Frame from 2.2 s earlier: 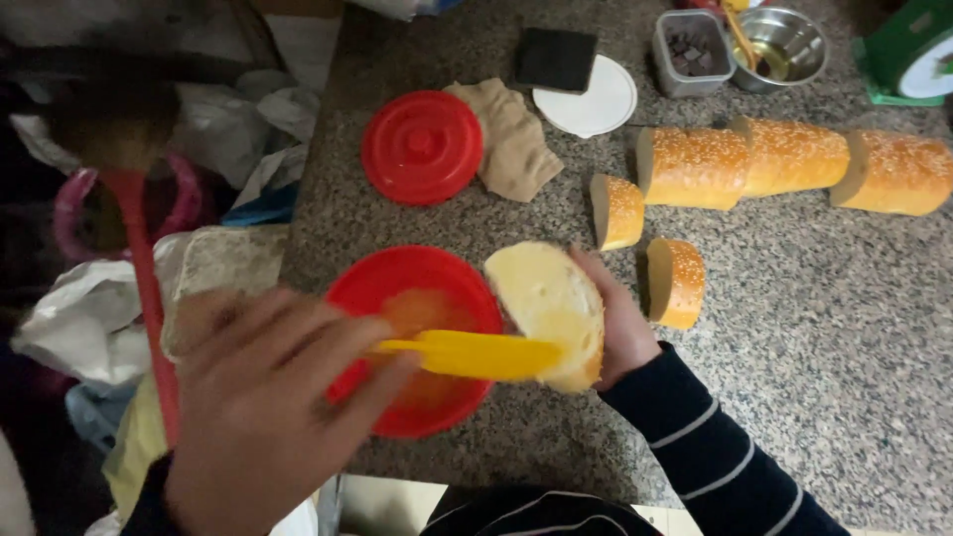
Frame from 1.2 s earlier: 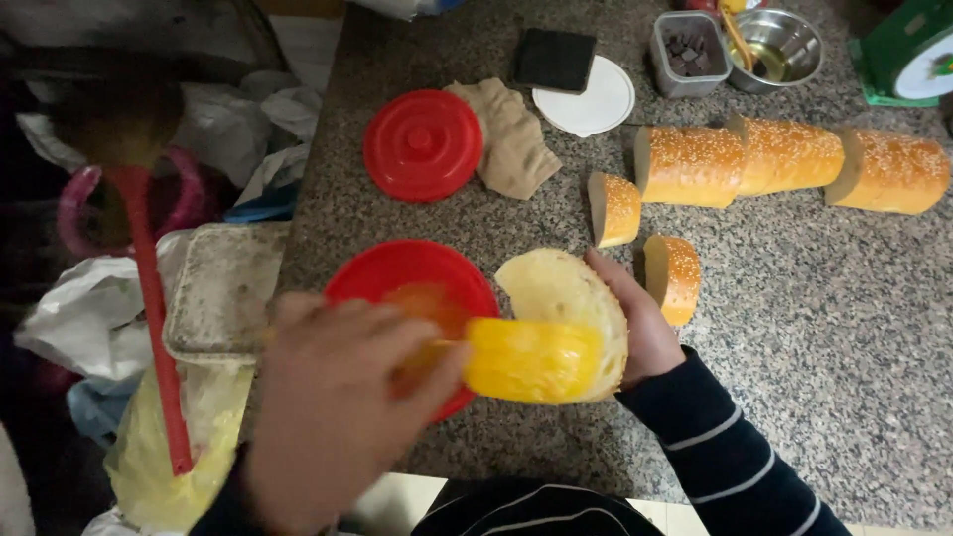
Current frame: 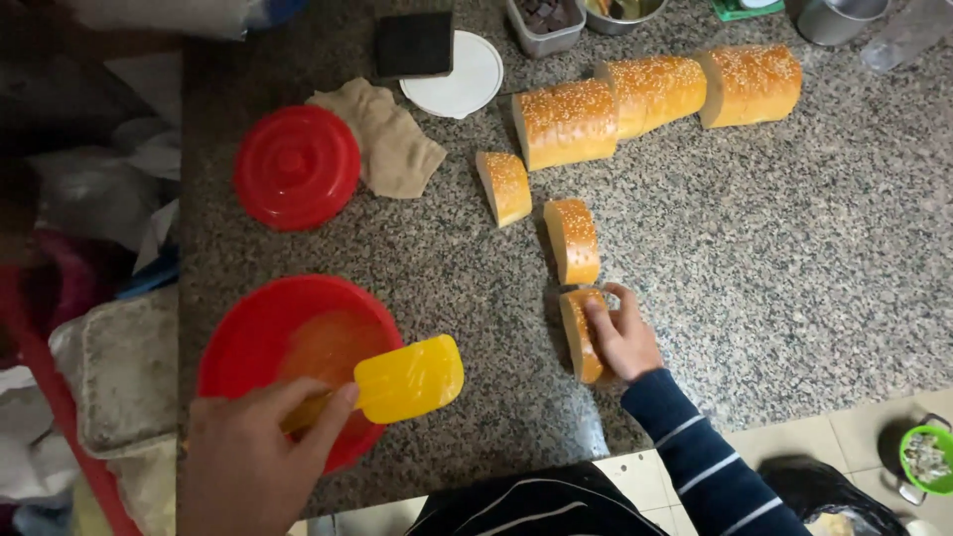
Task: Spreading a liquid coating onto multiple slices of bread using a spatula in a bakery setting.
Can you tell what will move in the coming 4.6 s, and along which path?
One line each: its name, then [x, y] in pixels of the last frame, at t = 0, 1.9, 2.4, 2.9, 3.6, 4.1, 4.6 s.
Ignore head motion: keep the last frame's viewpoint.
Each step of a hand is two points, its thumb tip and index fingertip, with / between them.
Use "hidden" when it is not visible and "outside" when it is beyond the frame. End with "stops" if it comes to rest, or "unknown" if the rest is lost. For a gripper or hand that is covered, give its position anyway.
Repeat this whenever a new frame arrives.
yellow spatula: [399, 381] hidden hidden [200, 349] [259, 355] [265, 396] [328, 360]
sesame bread slice: [585, 335] hidden hidden hidden [577, 306] stops
sesame bread slice: [536, 130] hidden hidden hidden [480, 339] [464, 324] [468, 317]
right hand: [592, 298]/[605, 288] outside unknown

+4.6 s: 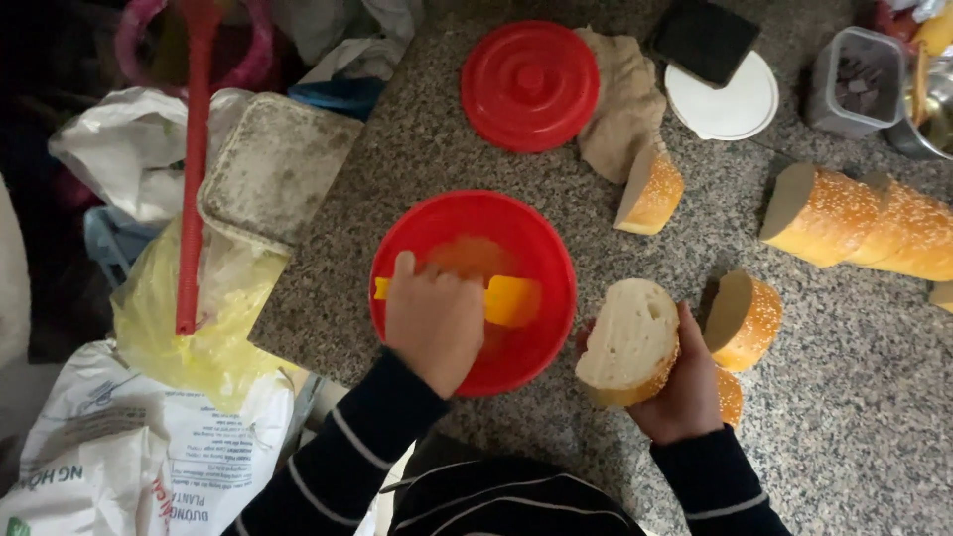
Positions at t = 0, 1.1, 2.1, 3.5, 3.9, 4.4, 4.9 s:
yellow spatula: [503, 301] [596, 328] [606, 297] [509, 307] [608, 289] [626, 347] [695, 378]
sesame bread slice: [630, 342] [677, 324] [658, 353] [648, 339] [647, 306] [643, 315] [623, 383]
left hand: [482, 296]/[466, 324] [516, 331]/[539, 305] [553, 269]/[504, 284] [479, 295]/[459, 321] [547, 275]/[529, 286] [566, 316]/[534, 313] [669, 325]/[601, 308]
right hand: [688, 302]/[616, 291] [743, 284]/[656, 260] [725, 286]/[645, 275] [705, 310]/[643, 288] [715, 276]/[646, 247] [700, 272]/[618, 260] [632, 340]/[601, 300]

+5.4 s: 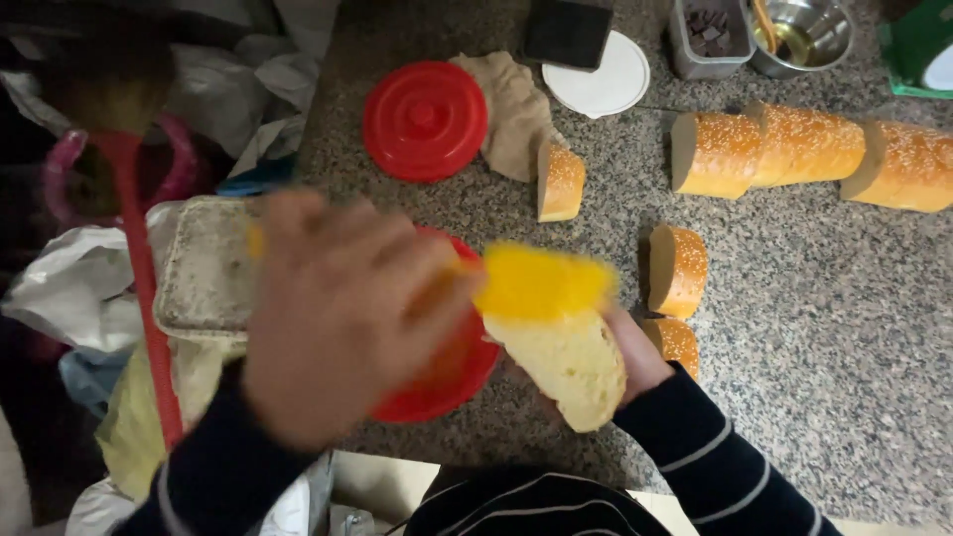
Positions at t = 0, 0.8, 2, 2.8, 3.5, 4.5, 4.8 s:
yellow spatula: [533, 283] [521, 341] [399, 309] [362, 316] [440, 283] [443, 299] [455, 273]
sesame bread slice: [563, 357] [594, 322] [551, 301] [574, 327] [564, 306] [564, 324] [569, 329]
left hand: [484, 265]/[431, 292] [467, 327]/[429, 353] [366, 308]/[333, 328] [421, 337]/[422, 360] [386, 303]/[372, 294] [401, 310]/[373, 325] [401, 281]/[370, 307]
right hand: [569, 279]/[516, 302] [619, 254]/[565, 269] [522, 328]/[580, 266] [601, 273]/[563, 279] [602, 251]/[549, 255] [602, 257]/[532, 261] [603, 259]/[541, 262]

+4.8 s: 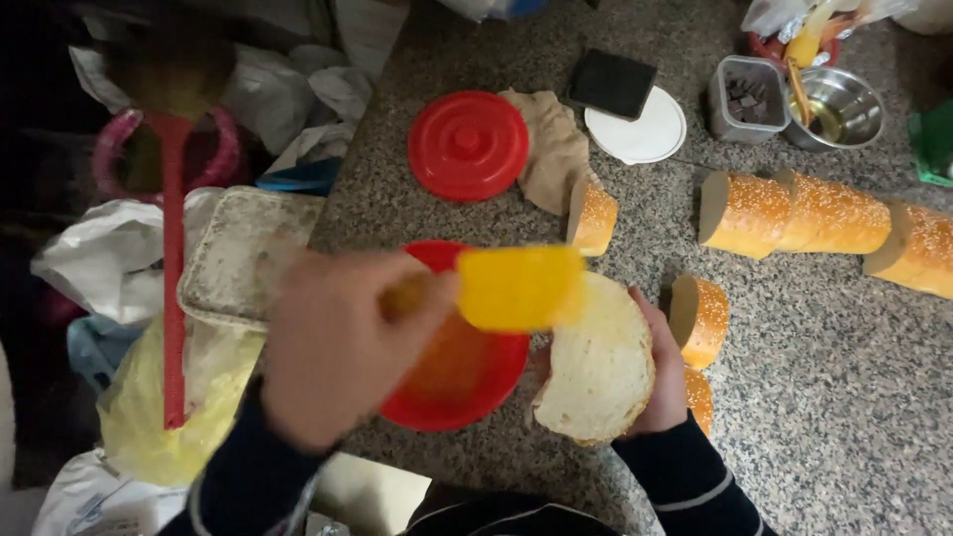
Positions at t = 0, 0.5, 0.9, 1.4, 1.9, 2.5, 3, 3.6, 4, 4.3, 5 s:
yellow spatula: [509, 287] [454, 341] [396, 327] [465, 347] [544, 314] [594, 385] [570, 294] [525, 291] [603, 336] [513, 316] [554, 347]
sesame bread slice: [599, 359] [615, 355] [595, 369] [584, 360] [596, 324] [581, 376] [603, 390] [622, 370] [633, 379] [667, 374] [645, 383]
left hand: [459, 287]/[423, 308] [427, 323]/[420, 365] [456, 342]/[453, 377] [437, 333]/[424, 359] [486, 305]/[480, 319] [552, 336]/[501, 341] [532, 282]/[484, 286] [490, 284]/[442, 305] [510, 352]/[526, 328] [428, 332]/[438, 317] [504, 334]/[459, 359]
right hand: [642, 295]/[577, 291] [675, 309]/[613, 301] [644, 326]/[596, 324] [636, 324]/[584, 321] [634, 288]/[578, 281] [588, 302]/[528, 316] [608, 313]/[542, 332] [632, 304]/[570, 313] [626, 324]/[544, 324] [640, 319]/[580, 320] [661, 316]/[607, 315]

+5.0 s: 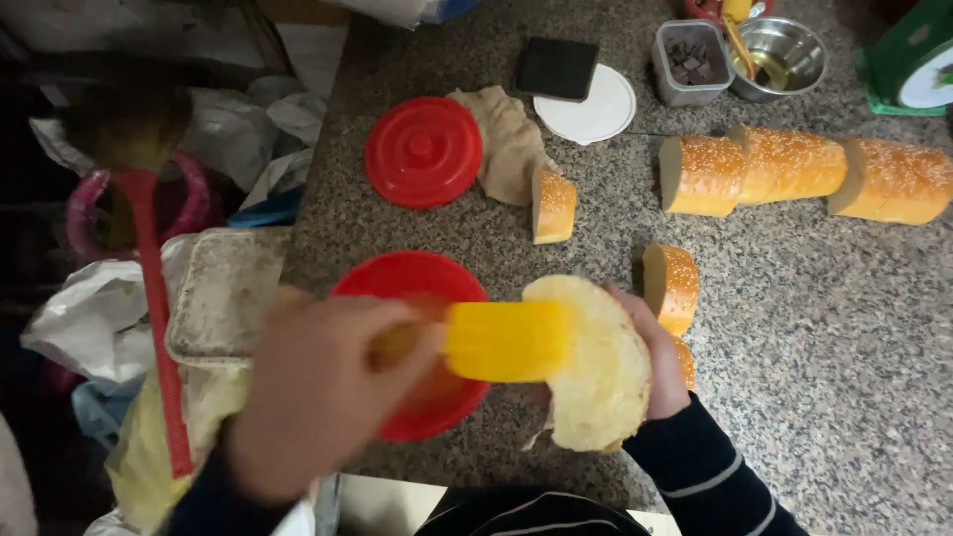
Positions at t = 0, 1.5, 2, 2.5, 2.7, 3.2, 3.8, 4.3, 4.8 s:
yellow spatula: [496, 341] hidden hidden [392, 335] [391, 310] [433, 339] [439, 347] [434, 323] [488, 308]
sesame bread slice: [591, 362] [717, 284] [709, 291] stops
sesame bread slice: [685, 176] [685, 176] [680, 163] [645, 152] [645, 144] [563, 287] [561, 347] [562, 327] [548, 319]
right hand: [612, 292]/[564, 300] [717, 247]/[713, 242] [674, 183]/[700, 179] [609, 168]/[676, 131] [614, 149]/[676, 123] [587, 269]/[580, 270] [579, 297]/[536, 303] [595, 274]/[548, 274] [583, 263]/[529, 268]

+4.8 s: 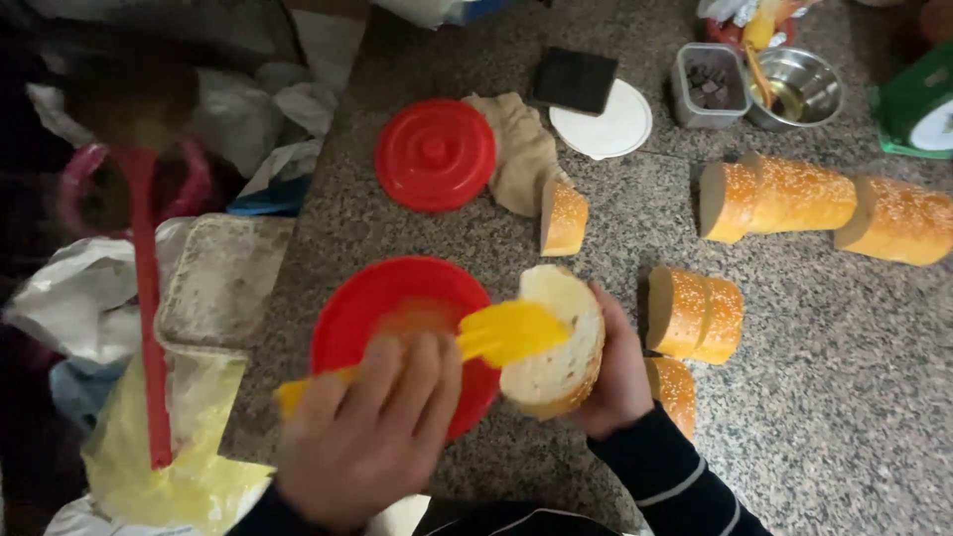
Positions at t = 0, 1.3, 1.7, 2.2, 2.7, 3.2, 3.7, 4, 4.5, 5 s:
yellow spatula: [503, 333] [428, 306] [420, 365] [368, 358] [439, 358] [510, 344] [534, 399] [562, 416] [465, 332] [425, 296]
sesame bread slice: [555, 341] [565, 365] [579, 358] [567, 362] [561, 352] [554, 321] [532, 384] [551, 395] [581, 379] [559, 339]
left hand: [433, 378]/[439, 345] [377, 318]/[350, 336] [399, 365]/[389, 396] [435, 363]/[430, 399] [392, 353]/[384, 381] [447, 379]/[443, 365] [482, 362]/[433, 368] [515, 363]/[462, 358] [432, 333]/[395, 330] [374, 297]/[346, 311]
right hand: [596, 287]/[539, 287] [594, 300]/[542, 300] [606, 307]/[559, 310] [598, 318]/[549, 320] [603, 314]/[557, 303] [599, 275]/[543, 273] [541, 322]/[511, 307] [545, 377]/[515, 325] [579, 304]/[546, 316] [589, 308]/[580, 291]

